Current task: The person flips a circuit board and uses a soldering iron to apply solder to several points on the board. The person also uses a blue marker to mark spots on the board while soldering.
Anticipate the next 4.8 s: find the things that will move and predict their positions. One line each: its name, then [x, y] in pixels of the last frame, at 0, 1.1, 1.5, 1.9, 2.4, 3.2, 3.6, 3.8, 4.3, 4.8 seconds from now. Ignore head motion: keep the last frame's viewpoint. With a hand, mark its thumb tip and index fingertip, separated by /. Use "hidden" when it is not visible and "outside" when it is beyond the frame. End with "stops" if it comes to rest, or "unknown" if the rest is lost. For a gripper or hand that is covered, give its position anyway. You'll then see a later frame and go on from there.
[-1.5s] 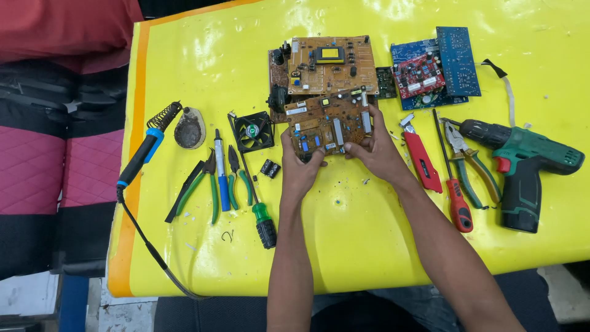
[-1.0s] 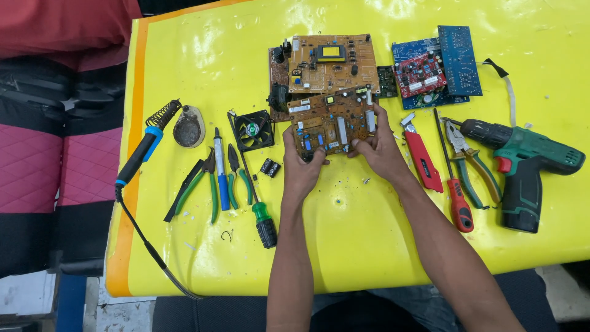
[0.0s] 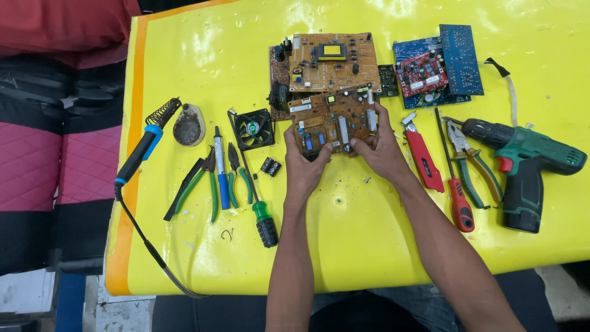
brown circuit board with green underside: [334, 121] [332, 122] [335, 125] [335, 129] [338, 130] [338, 132] [339, 135] [338, 135] stops
left hand: [330, 143]/[302, 124] [325, 146]/[302, 123] [330, 137]/[306, 126] [326, 133]/[310, 133] [329, 131]/[314, 138] [314, 133]/[308, 152] [314, 132]/[309, 155] [312, 133]/[310, 156] [312, 134]/[306, 143] [315, 134]/[305, 138]
right hand: [354, 142]/[367, 105] [353, 143]/[365, 107] [354, 136]/[368, 108] [353, 129]/[362, 111] [358, 125]/[364, 116] [359, 129]/[368, 125] [355, 125]/[366, 124] [353, 123]/[363, 119] [350, 127]/[360, 119] [356, 123]/[360, 118]

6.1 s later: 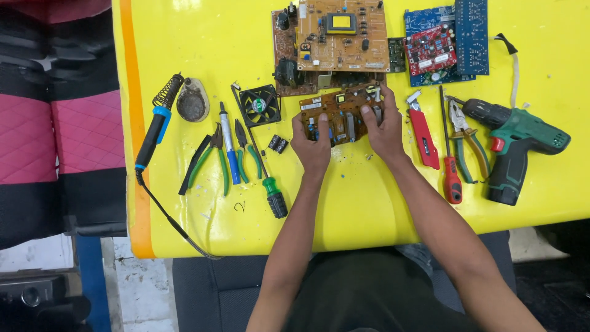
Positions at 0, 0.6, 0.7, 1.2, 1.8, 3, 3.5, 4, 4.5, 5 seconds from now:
left hand: [319, 117]/[312, 113] [335, 118]/[311, 108] [338, 118]/[309, 107] [331, 118]/[310, 107] [332, 119]/[307, 107] [327, 117]/[310, 115] [324, 123]/[310, 117] [326, 122]/[310, 115] [320, 120]/[309, 117] [330, 119]/[312, 119]
right hand: [368, 105]/[377, 83] [359, 109]/[376, 82] [358, 109]/[375, 81] [360, 109]/[376, 81] [363, 106]/[374, 83] [367, 109]/[371, 87] [363, 114]/[374, 83] [367, 111]/[373, 83] [361, 117]/[373, 83] [355, 110]/[371, 84]

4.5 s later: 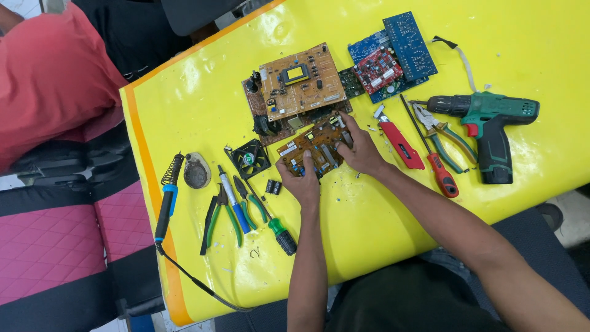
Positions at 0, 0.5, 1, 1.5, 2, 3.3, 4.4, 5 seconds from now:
brown circuit board with green underside: [313, 148] [315, 150] [316, 151] [317, 152] [316, 151] [303, 162] [320, 154] [317, 150]
left hand: [303, 156]/[293, 157] [308, 153]/[294, 158] [300, 154]/[297, 160] [291, 157]/[297, 162] [294, 155]/[295, 157] [296, 173]/[289, 166] [298, 171]/[285, 161] [297, 168]/[283, 158]
right hand: [336, 143]/[336, 113] [328, 140]/[336, 113] [332, 132]/[336, 118] [332, 134]/[336, 122] [331, 135]/[338, 120] [321, 185]/[309, 160] [350, 160]/[344, 142] [348, 145]/[345, 134]

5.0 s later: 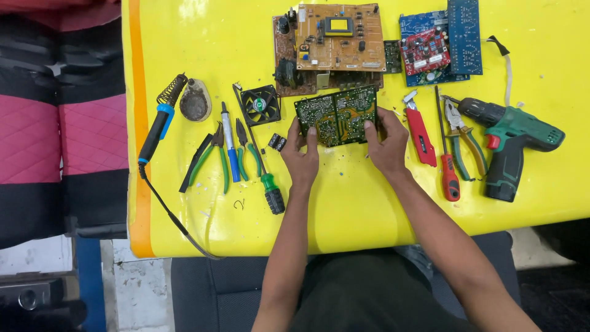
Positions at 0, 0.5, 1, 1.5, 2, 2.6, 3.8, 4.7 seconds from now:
left hand: [310, 131]/[297, 116] [311, 133]/[298, 117] [312, 132]/[299, 117] [311, 132]/[292, 112] [312, 134]/[295, 115] [311, 132]/[295, 113] [317, 134]/[310, 123] [327, 132]/[313, 123]
right hand: [370, 122]/[370, 110] [372, 120]/[370, 111] [372, 122]/[377, 104] [373, 123]/[381, 99] [372, 123]/[380, 100] [372, 123]/[379, 100] [365, 127]/[368, 111] [354, 133]/[359, 114]

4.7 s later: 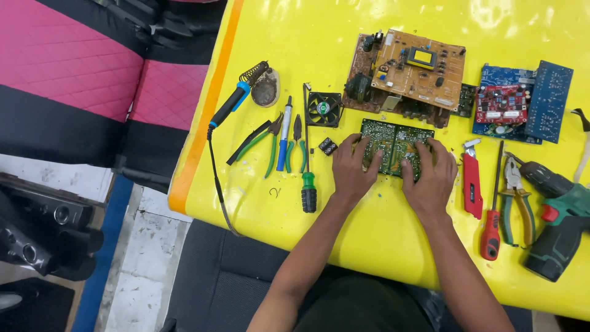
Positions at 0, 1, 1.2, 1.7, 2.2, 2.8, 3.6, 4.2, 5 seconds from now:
blue and black soldering iron: [236, 96] [236, 96] [236, 96] [236, 96] [236, 96] [234, 100] [260, 152] [329, 165] [332, 165]
left hand: [380, 151]/[369, 138] [380, 153]/[369, 140] [382, 154]/[370, 141] [387, 155]/[375, 140] [347, 136]/[337, 128] [232, 101]/[228, 102] [253, 157]/[248, 153] [329, 161]/[329, 162] [332, 160]/[334, 158]
right hand: [406, 161]/[417, 144] [409, 161]/[417, 145] [400, 163]/[418, 139] [400, 162]/[414, 143] [406, 164]/[420, 146] [412, 165]/[421, 151] [418, 161]/[423, 148] [418, 161]/[423, 148] [409, 163]/[416, 149]

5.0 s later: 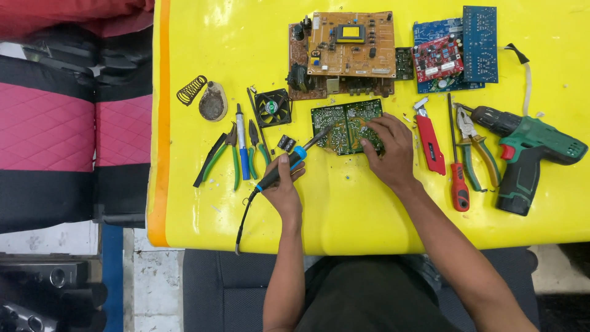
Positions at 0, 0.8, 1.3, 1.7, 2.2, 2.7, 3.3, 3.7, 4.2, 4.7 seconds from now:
blue and black soldering iron: [289, 161] [294, 168] [286, 165] [292, 168] [296, 173] [300, 175] [302, 175] [305, 178] stops
left hand: [286, 157]/[289, 154] [286, 168]/[290, 163] [271, 166]/[281, 162] [292, 160]/[288, 164] [295, 165]/[296, 158] [298, 168]/[300, 162] [301, 167]/[303, 162] [305, 170]/[307, 166] stops

